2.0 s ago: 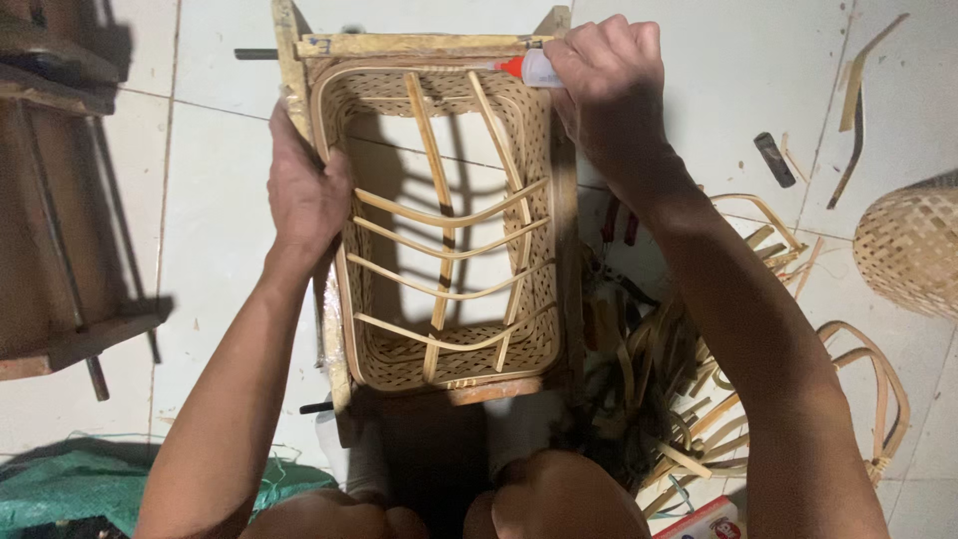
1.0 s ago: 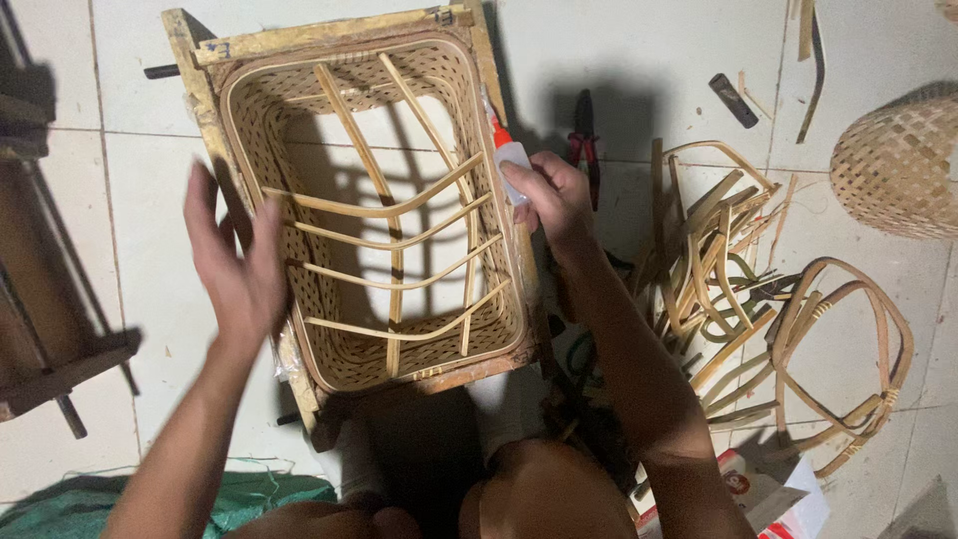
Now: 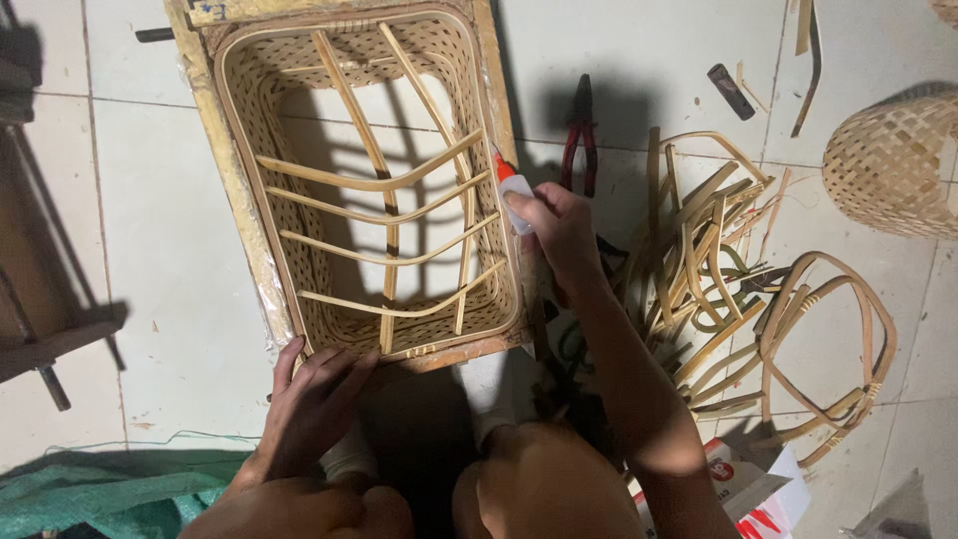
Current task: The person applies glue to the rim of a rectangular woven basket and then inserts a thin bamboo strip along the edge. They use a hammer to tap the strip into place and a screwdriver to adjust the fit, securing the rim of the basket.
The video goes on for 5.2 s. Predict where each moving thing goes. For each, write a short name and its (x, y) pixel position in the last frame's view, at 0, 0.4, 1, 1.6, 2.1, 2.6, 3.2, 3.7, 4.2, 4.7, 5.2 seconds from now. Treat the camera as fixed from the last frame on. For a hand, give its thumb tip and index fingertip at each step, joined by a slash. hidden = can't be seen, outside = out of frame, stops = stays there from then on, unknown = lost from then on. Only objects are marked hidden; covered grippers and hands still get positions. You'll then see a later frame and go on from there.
small glue bottle with red nozzle: (516, 199) (513, 179) (534, 241) (532, 254) (549, 315) (544, 317) (528, 336) (576, 330) (529, 344) (533, 351) (529, 308)
rectangular woven basket in wooden clamp frame: (368, 183) (366, 186) (369, 178) (368, 188) (376, 189) (374, 193) (401, 196) (376, 188) stops
left hand: (358, 391)/(372, 358) (361, 395)/(375, 360) (362, 396)/(379, 356) (358, 397)/(380, 365) (361, 396)/(384, 366) (372, 399)/(384, 368) (355, 378)/(248, 339) (330, 378)/(277, 338) (333, 376)/(288, 337) stops
right hand: (515, 197)/(518, 215) (518, 184)/(518, 200) (536, 244)/(533, 253) (531, 253)/(535, 271) (547, 316)/(548, 322) (543, 318)/(545, 325) (524, 362)/(529, 311) (578, 357)/(582, 319) (526, 350)/(524, 352) (530, 356)/(531, 359) (525, 311)/(527, 318)

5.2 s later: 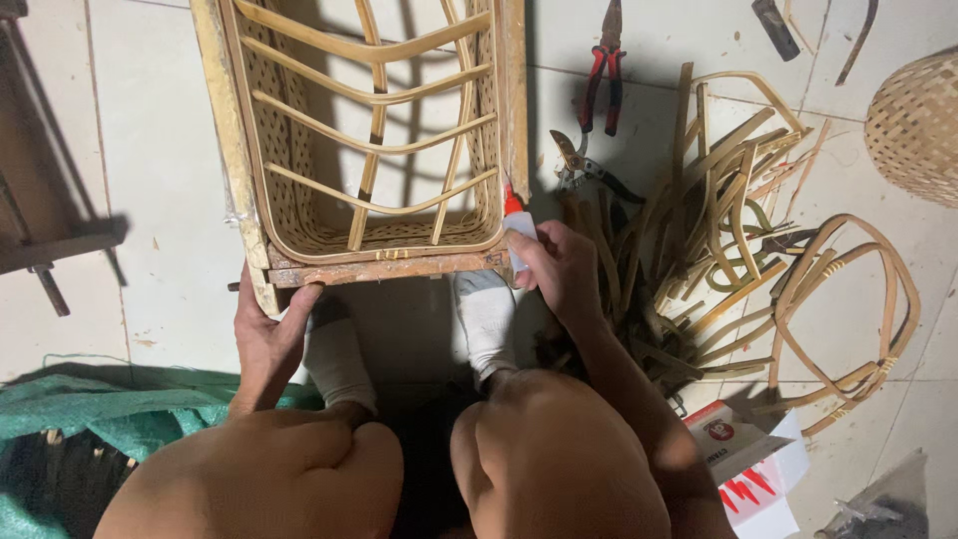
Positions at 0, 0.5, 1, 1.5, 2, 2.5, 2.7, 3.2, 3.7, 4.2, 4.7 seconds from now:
small glue bottle with red nozzle: (519, 235) (528, 266) (528, 263) (522, 264) (487, 269) (465, 268) (464, 265) (426, 265) (395, 268) (376, 270) (313, 201)
left hand: (314, 288)/(273, 245) (306, 293)/(262, 246) (297, 285)/(251, 240) (302, 285)/(255, 239) (307, 285)/(255, 240) (311, 286)/(255, 240) (311, 285)/(256, 239) (311, 288)/(252, 240) (308, 292)/(249, 244) (310, 292)/(247, 245) (284, 278)/(248, 241)
right hand: (515, 236)/(517, 247) (516, 280)/(534, 253) (531, 279)/(534, 244) (532, 282)/(530, 247) (494, 283)/(489, 251) (474, 286)/(464, 256) (478, 283)/(465, 250) (443, 286)/(424, 248) (415, 287)/(391, 247) (394, 292)/(372, 247) (338, 215)/(313, 185)

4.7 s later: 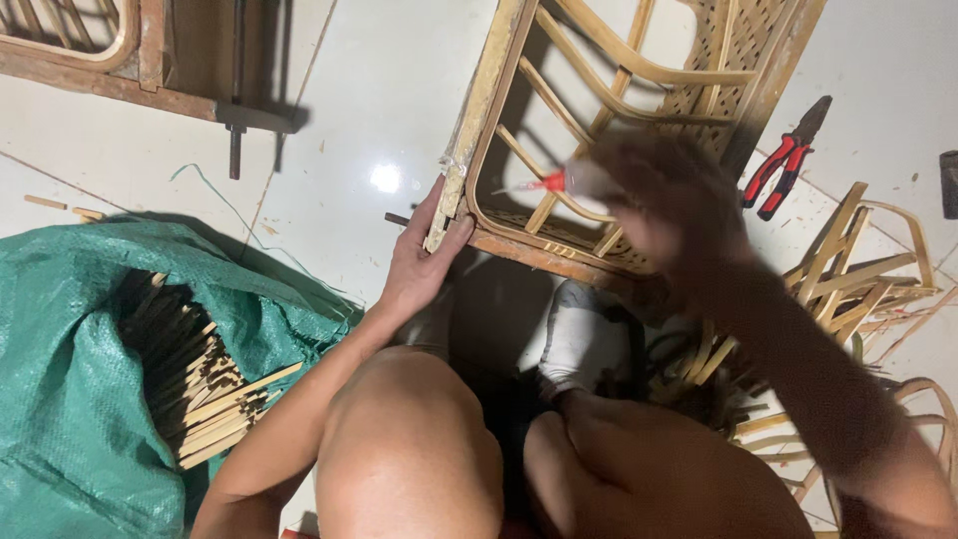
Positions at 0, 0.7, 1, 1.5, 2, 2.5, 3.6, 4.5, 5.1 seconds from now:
small glue bottle with red nozzle: (584, 180) (520, 119) (514, 117) (551, 53) (553, 32) outside hidden outside outside
rectangular woven basket in wooden clamp frame: (629, 111) (629, 112) (626, 109) (627, 112) (624, 114) (629, 109) (618, 98) stops
left hand: (466, 224)/(442, 175) (454, 215)/(440, 174) stops
right hand: (595, 201)/(597, 167) (540, 106)/(518, 89) (537, 109)/(513, 93) (572, 30)/(557, 25) (583, 2)/outside outside unknown

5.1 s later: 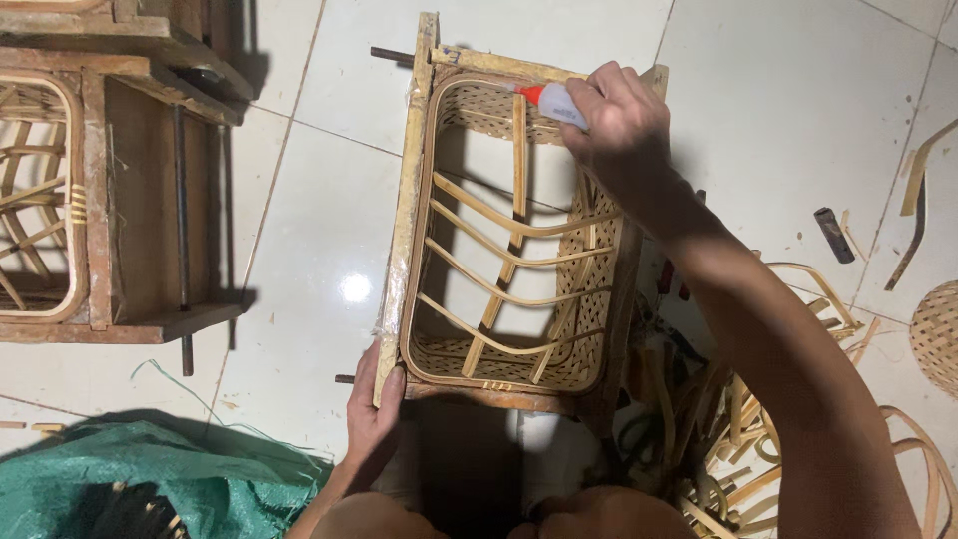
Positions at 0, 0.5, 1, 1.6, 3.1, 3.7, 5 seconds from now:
small glue bottle with red nozzle: (558, 103) (561, 97) (618, 113) (675, 127) (642, 262) (649, 241) (640, 293)
rectangular woven basket in wooden clamp frame: (518, 237) (515, 238) (514, 237) (510, 240) (498, 227) (502, 231) (506, 221)
right hand: (568, 106)/(571, 85) (581, 101)/(579, 78) (620, 120)/(631, 95) (670, 134)/(690, 108) (650, 262)/(639, 278) (654, 245)/(643, 260) (645, 298)/(632, 309)

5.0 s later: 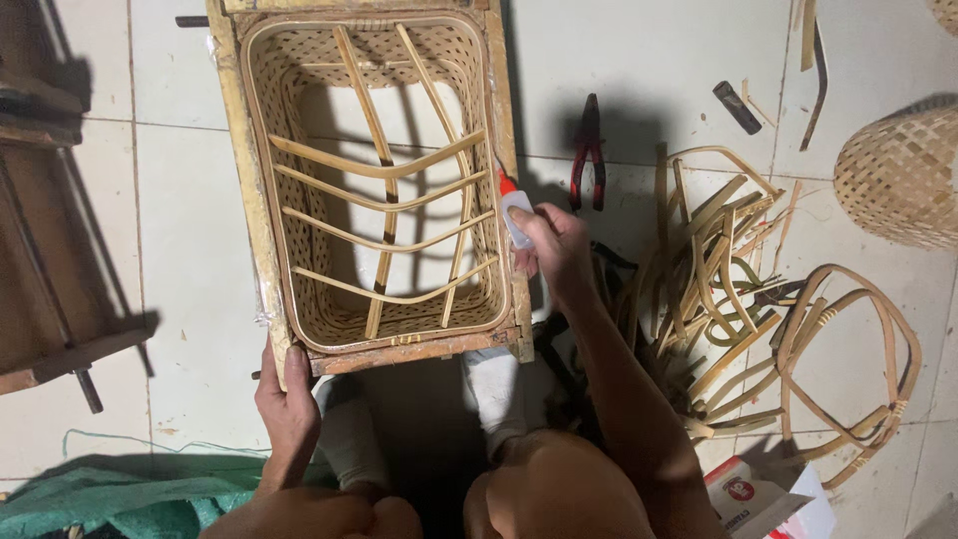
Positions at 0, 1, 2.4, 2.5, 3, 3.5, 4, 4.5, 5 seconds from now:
small glue bottle with red nozzle: (516, 214) (585, 301) (395, 157) (391, 155) (421, 141) (462, 130) (435, 147) (404, 157) (472, 357)
rectangular woven basket in wooden clamp frame: (380, 180) (417, 190) (394, 267) (393, 263) (382, 265) (375, 266) (386, 259) (387, 261) (373, 237)
left hand: (294, 354)/(280, 324) (336, 11)/outside (263, 419)/(261, 405) (262, 419)/(260, 402) (256, 419)/(254, 404) (251, 417)/(250, 405) (257, 415)/(254, 398) (254, 412)/(247, 395) (226, 380)/(207, 361)
right hand: (521, 218)/(516, 233) (579, 304)/(580, 295) (414, 173)/(389, 135) (415, 172)/(389, 135) (449, 163)/(420, 122) (484, 155)/(464, 116) (446, 169)/(434, 134) (418, 180)/(409, 142) (479, 375)/(473, 338)

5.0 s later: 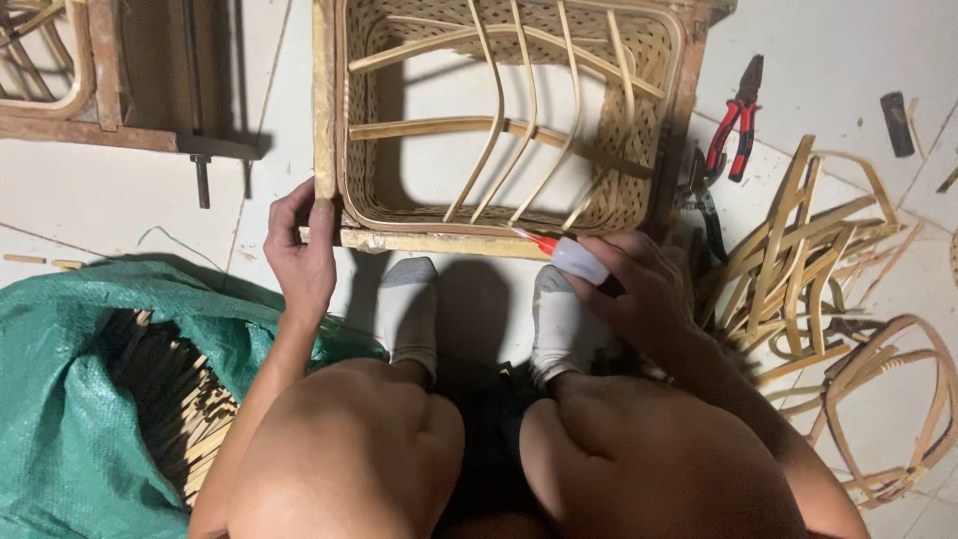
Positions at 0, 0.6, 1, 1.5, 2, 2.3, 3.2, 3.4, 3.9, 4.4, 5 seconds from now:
small glue bottle with red nozzle: (576, 259) (560, 250) (530, 243) (569, 96) outside (489, 1) (476, 80) (621, 193) (606, 257) (612, 249) (622, 248)
rectangular woven basket in wooden clamp frame: (509, 117) (509, 117) (517, 118) (510, 108) (507, 118) (509, 117) (510, 113) (509, 107) (496, 102) stops
left hand: (328, 205)/(314, 181) (365, 225)/(288, 177) (368, 225)/(272, 176) (353, 225)/(257, 192) (354, 231)/(277, 196) (355, 231)/(278, 196) (343, 229)/(282, 195) (343, 220)/(271, 191) (391, 241)/(305, 192) unknown
right hand: (575, 280)/(585, 241) (568, 277)/(570, 235) (541, 266)/(539, 230) (554, 128)/(576, 85) (510, 6)/outside (498, 1)/outside (488, 110)/(483, 59) (603, 226)/(622, 168) (612, 280)/(618, 239) (623, 275)/(625, 234) (634, 276)/(636, 235)

